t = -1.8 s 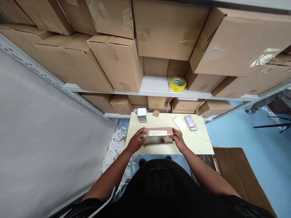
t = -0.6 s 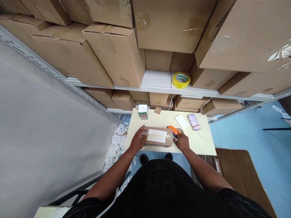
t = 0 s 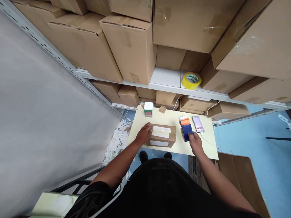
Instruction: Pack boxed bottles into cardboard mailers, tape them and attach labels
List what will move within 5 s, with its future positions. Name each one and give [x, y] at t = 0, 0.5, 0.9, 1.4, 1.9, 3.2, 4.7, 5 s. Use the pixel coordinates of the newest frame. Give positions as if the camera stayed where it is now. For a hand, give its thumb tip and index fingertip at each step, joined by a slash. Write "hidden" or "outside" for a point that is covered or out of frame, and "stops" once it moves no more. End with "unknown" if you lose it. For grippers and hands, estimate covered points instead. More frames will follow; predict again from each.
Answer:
brown cardboard mailer box: [161, 136] [162, 138] [163, 140] [164, 141] [161, 141] [161, 141] [165, 139] [167, 139]
orange and blue tape dispenser: [186, 128] [184, 131] [185, 140] [169, 140] [164, 142] [163, 140] [169, 141] [197, 142]
left hand: [151, 131]/[153, 128] [151, 134]/[153, 131] [152, 142]/[155, 138] [156, 141]/[158, 139] [155, 137]/[156, 141] [148, 137]/[148, 142] [159, 152]/[159, 134] [158, 152]/[159, 132]
right hand: [188, 133]/[187, 135] [185, 133]/[183, 133] [187, 142]/[185, 142] [171, 142]/[174, 146] [167, 143]/[170, 145] [165, 141]/[169, 143] [171, 142]/[177, 144] [198, 142]/[206, 146]

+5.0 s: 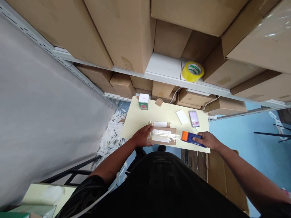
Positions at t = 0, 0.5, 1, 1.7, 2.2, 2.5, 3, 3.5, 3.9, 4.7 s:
brown cardboard mailer box: [162, 134] [164, 134] [165, 134] [161, 128] [163, 128] [162, 131] stops
orange and blue tape dispenser: [192, 139] [187, 139] [183, 133] stops
left hand: [152, 146]/[154, 127] [153, 146]/[156, 126] [152, 135]/[149, 123] [149, 138]/[147, 127] [150, 122]/[150, 121] [149, 130]/[148, 125] [150, 132]/[147, 124] [145, 130]/[147, 130] [148, 133]/[148, 124] [149, 133]/[150, 129]
right hand: [193, 138]/[201, 142] [182, 136]/[190, 141] [182, 137]/[182, 137] [173, 134]/[172, 134] unknown

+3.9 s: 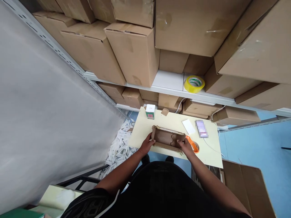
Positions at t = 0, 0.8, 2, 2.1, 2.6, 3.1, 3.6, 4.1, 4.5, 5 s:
brown cardboard mailer box: [168, 139] [168, 140] outside outside outside outside outside outside hidden hidden
left hand: [154, 140]/[154, 132] [155, 141]/[156, 137] outside outside unknown
right hand: [178, 140]/[180, 140] [179, 144]/[179, 146] outside outside outside outside outside outside outside outside

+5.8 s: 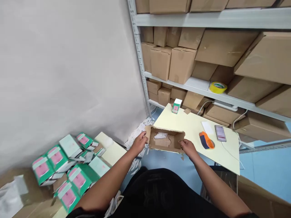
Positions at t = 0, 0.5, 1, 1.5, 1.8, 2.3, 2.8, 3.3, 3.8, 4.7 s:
brown cardboard mailer box: [166, 140] [176, 120] [178, 119] [179, 119] [179, 119] [179, 120] [178, 121] [178, 123] [171, 128] [101, 183]
green and white bottle carton: [176, 106] [176, 106] [176, 104] [178, 101] [182, 109] [180, 120] [178, 119] [179, 121] [171, 126] [95, 192]
small white plastic packet: [161, 136] [174, 122] [176, 121] [176, 121] [176, 121] hidden hidden hidden hidden hidden
left hand: [146, 138]/[148, 135] [166, 115]/[167, 113] [178, 98]/[175, 97] [177, 96]/[174, 93] [175, 99]/[171, 99] [172, 115]/[172, 115] [168, 117]/[167, 112] [169, 120]/[169, 119] [160, 130]/[160, 131] outside
right hand: [179, 141]/[182, 146] [187, 127]/[187, 131] [187, 125]/[188, 128] [195, 127]/[194, 130] [194, 113]/[192, 116] [188, 121]/[189, 127] [189, 126]/[190, 130] [188, 126]/[188, 129] [181, 125]/[183, 128] [113, 168]/[121, 170]

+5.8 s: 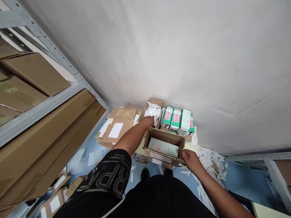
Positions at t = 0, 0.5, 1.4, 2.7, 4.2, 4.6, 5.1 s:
brown cardboard mailer box: [164, 147] [157, 147] [178, 173] outside outside outside outside
green and white bottle carton: [164, 147] [161, 145] [178, 167] outside outside hidden hidden
small white plastic packet: hidden [147, 114] [173, 163] outside hidden hidden hidden
left hand: [154, 129]/[154, 122] [147, 115]/[148, 114] [162, 155]/[165, 149] outside outside outside outside
right hand: [181, 151]/[183, 159] [173, 154]/[172, 162] [197, 195]/[195, 205] outside outside outside outside

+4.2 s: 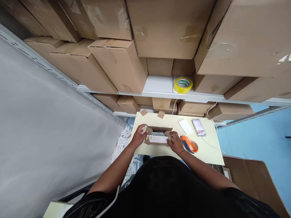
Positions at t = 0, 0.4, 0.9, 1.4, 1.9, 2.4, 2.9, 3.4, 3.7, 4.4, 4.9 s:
brown cardboard mailer box: [159, 136] [157, 136] [158, 137] [154, 140] [154, 140] [154, 140] [154, 140] [156, 138] [158, 137] [160, 136] [161, 135]
orange and blue tape dispenser: [189, 144] [189, 144] [189, 143] [164, 137] [156, 135] [157, 136] [167, 134] [164, 137] [163, 136] [194, 138] [183, 139]
left hand: [147, 131]/[147, 125] [149, 136]/[149, 136] [149, 137]/[151, 135] [148, 131]/[151, 134] [147, 133]/[148, 135] [149, 135]/[149, 136] [140, 133]/[141, 135] unknown
right hand: [169, 139]/[169, 134] [167, 140]/[171, 135] [186, 146]/[189, 147] [164, 138]/[169, 142] [155, 137]/[160, 138] [154, 136]/[161, 138] [165, 136]/[172, 137] [163, 138]/[169, 138] [163, 138]/[168, 136] [193, 139]/[200, 141] [176, 139]/[184, 138]

